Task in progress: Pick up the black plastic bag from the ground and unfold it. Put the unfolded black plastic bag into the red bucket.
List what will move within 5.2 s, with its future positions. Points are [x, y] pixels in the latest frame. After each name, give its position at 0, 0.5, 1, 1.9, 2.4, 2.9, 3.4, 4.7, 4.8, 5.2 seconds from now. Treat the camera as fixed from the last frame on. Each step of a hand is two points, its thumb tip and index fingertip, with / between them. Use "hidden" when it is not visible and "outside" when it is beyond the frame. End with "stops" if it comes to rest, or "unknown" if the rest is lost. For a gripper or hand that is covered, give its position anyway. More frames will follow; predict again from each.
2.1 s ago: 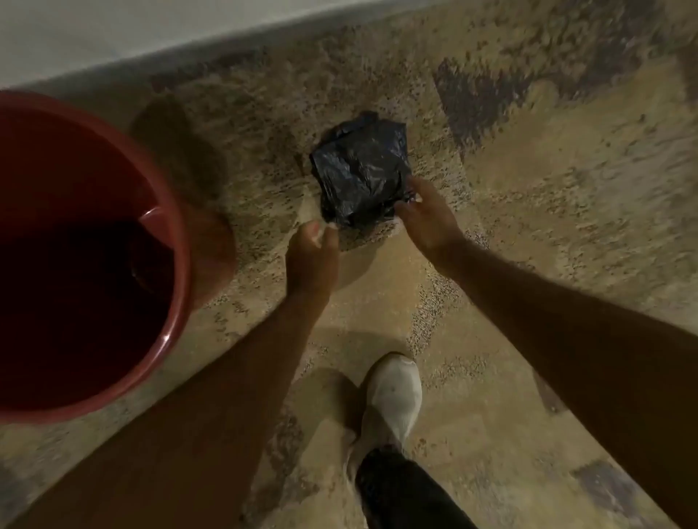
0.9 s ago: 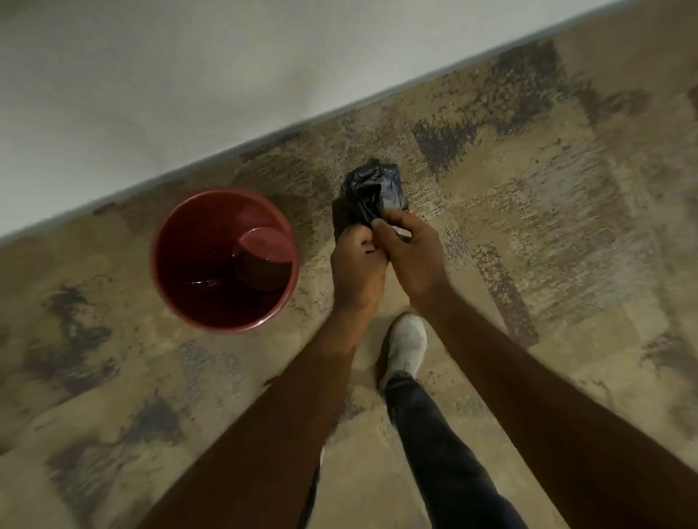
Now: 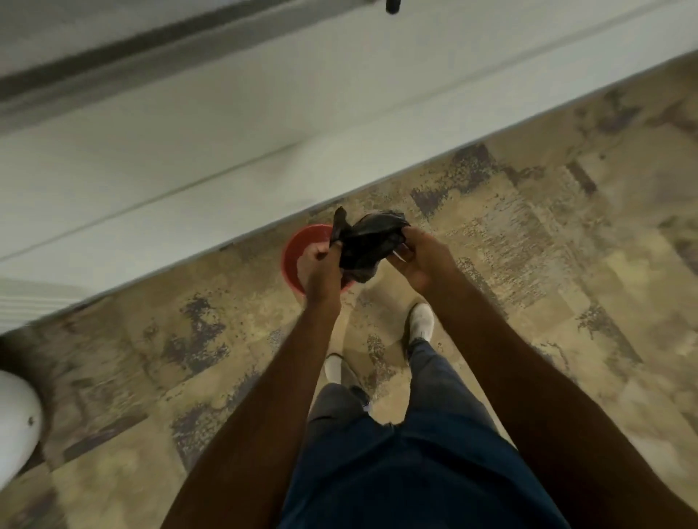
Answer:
black plastic bag: [368, 242] [354, 302] [346, 294] [429, 213] [460, 188] [454, 184] [455, 301] [419, 310] [408, 306] [348, 279]
left hand: [335, 246]/[336, 253] [275, 255]/[291, 276] [239, 189]/[243, 210] [312, 224]/[325, 212] [344, 82]/[368, 93] [387, 235]/[389, 240] [399, 310]/[396, 301] [347, 315]/[358, 322] [335, 300]/[349, 311] [279, 283]/[294, 290]
right hand: [402, 233]/[396, 231] [384, 251]/[374, 262] [368, 266]/[370, 266] [544, 161]/[530, 170] [602, 124]/[609, 77] [507, 244]/[505, 206] [521, 281]/[503, 273] [471, 262]/[463, 282] [451, 250]/[445, 274] [383, 228]/[384, 242]

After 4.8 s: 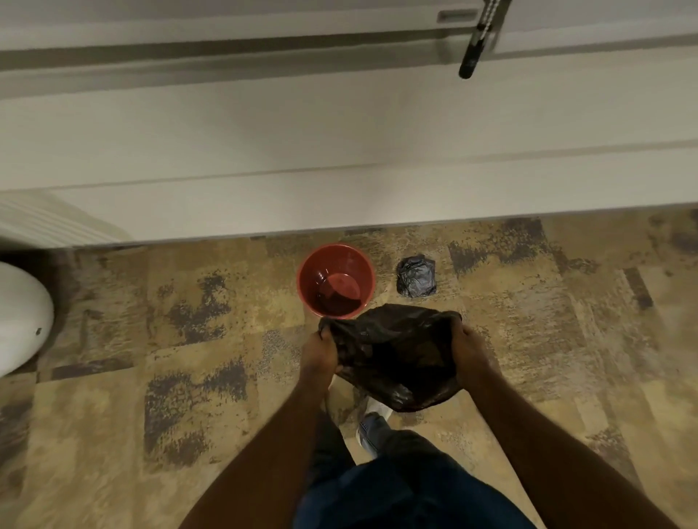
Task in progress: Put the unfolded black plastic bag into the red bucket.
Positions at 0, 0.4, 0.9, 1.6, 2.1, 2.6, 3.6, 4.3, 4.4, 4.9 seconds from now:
black plastic bag: [395, 356] [346, 307] [325, 281] [333, 285] [338, 293] [337, 288] [335, 283] [339, 289] [338, 289] [335, 279]
left hand: [326, 324]/[336, 340] [283, 290]/[294, 301] [274, 293]/[282, 297] [294, 296]/[300, 302] [295, 303]/[302, 316] [292, 294]/[303, 302] [305, 257]/[303, 263] [310, 267]/[313, 274] [307, 271]/[311, 277] [292, 275]/[299, 276]
right hand: [455, 316]/[443, 338] [397, 272]/[393, 285] [379, 279]/[374, 286] [372, 282]/[367, 287] [373, 282]/[374, 286] [370, 281]/[376, 277] [362, 249]/[363, 256] [366, 266]/[363, 270] [370, 269]/[364, 272] [367, 271]/[370, 265]

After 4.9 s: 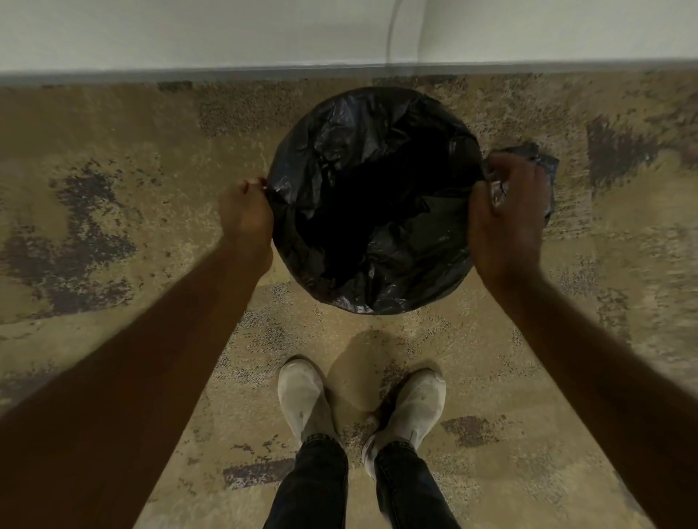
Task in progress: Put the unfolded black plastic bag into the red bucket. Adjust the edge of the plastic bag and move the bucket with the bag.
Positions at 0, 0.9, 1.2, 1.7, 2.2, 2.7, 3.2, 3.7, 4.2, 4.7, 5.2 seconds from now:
black plastic bag: [376, 202] [373, 194] [375, 196] [374, 198] [366, 235] [235, 299] outside hidden outside outside outside
red bucket: [376, 204] [376, 204] [376, 204] [376, 204] [361, 255] hidden hidden hidden hidden outside outside
left hand: [252, 186]/[271, 186] [321, 226]/[326, 163] [338, 216]/[339, 168] [307, 247]/[274, 219] [266, 302]/[259, 265] [11, 461]/[21, 371] outside outside outside outside outside
right hand: [484, 183]/[487, 165] [395, 247]/[409, 179] [398, 243]/[409, 181] [448, 253]/[482, 242] [445, 316]/[464, 302] [396, 440]/[429, 396] outside outside outside outside outside

